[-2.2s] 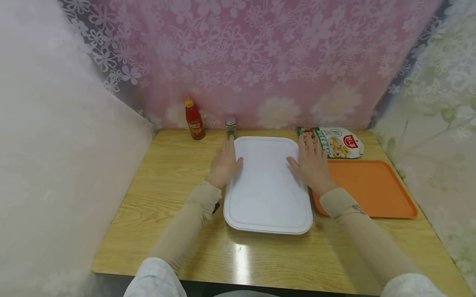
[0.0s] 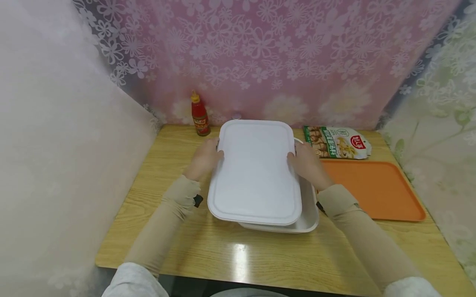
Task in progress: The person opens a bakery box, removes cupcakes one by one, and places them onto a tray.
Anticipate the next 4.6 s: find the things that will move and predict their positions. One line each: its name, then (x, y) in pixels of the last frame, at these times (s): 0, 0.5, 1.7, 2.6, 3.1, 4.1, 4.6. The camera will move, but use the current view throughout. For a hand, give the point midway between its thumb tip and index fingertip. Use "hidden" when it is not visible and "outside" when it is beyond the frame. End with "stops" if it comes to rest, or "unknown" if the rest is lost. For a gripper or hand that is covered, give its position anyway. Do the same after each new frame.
white rectangular box lid: (256, 169) (229, 165) (184, 165) (178, 175) (177, 176) (173, 183) (172, 184)
left hand: (226, 146) (201, 142) (159, 145) (159, 157) (161, 159) (158, 165) (160, 167)
right hand: (294, 147) (270, 144) (221, 151) (212, 167) (207, 171) (198, 171) (197, 171)

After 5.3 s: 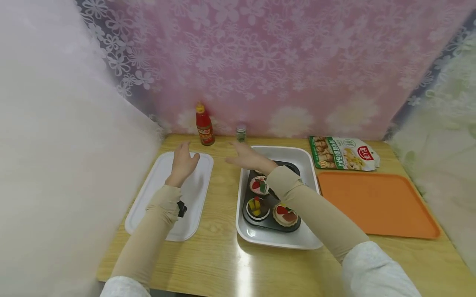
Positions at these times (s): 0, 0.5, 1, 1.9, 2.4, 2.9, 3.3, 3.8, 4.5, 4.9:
cupcake with yellow and green fruit topping: (286, 189) (286, 189) (286, 189) (287, 188) (286, 188) (287, 186) (293, 177) (320, 165) (333, 169) (334, 172)
left hand: (200, 147) (239, 154) (250, 162) (251, 167) stops
right hand: (232, 150) (281, 155) (295, 180) (290, 187) (289, 188) (289, 186) (295, 177) (320, 166) (334, 169) (336, 171)

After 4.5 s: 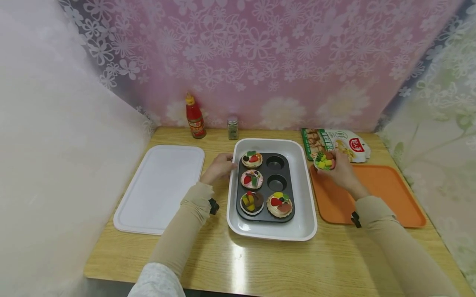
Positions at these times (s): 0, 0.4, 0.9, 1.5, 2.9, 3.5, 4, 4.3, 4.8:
cream cupcake with strawberry and brown wafer: (280, 205) (280, 205) (280, 205) (280, 205) (279, 205) (279, 205) (279, 205) (280, 201) (283, 193)
right hand: (326, 162) (328, 164) (329, 164) (317, 156) (281, 205) (280, 207) (281, 205) (282, 202) (283, 193)

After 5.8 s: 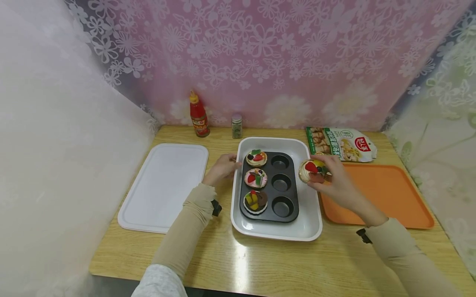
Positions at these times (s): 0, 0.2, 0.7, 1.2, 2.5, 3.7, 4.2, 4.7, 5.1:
cream cupcake with strawberry and brown wafer: (313, 171) (329, 163) (357, 159) (361, 163) (360, 166) stops
right hand: (313, 170) (328, 163) (354, 156) (362, 157) (363, 157) (294, 159) (277, 173) (265, 188) (260, 195)

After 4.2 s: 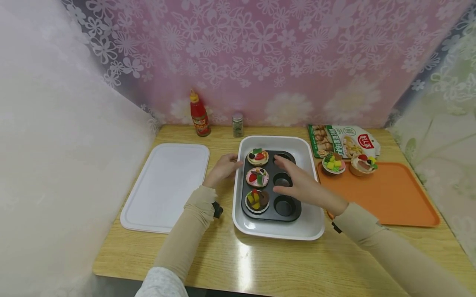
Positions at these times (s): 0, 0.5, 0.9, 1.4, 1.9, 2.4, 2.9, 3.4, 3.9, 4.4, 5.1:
chocolate cupcake with orange slices: (257, 200) (257, 200) (257, 200) (257, 201) (257, 202) (257, 202) (257, 199) (261, 198) (266, 194) (284, 177) (329, 154)
right hand: (278, 172) (266, 187) (262, 195) (260, 201) (258, 202) (259, 202) (259, 199) (263, 199) (269, 192) (287, 174) (334, 153)

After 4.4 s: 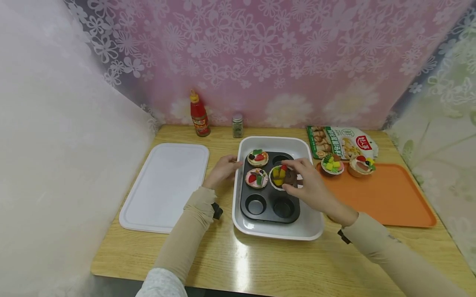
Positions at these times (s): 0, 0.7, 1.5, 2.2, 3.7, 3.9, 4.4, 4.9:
chocolate cupcake with orange slices: (283, 177) (328, 155) (393, 153) (394, 164) (389, 167) stops
right hand: (287, 175) (333, 154) (397, 150) (401, 161) (321, 129) (304, 135) (276, 147) (261, 160)

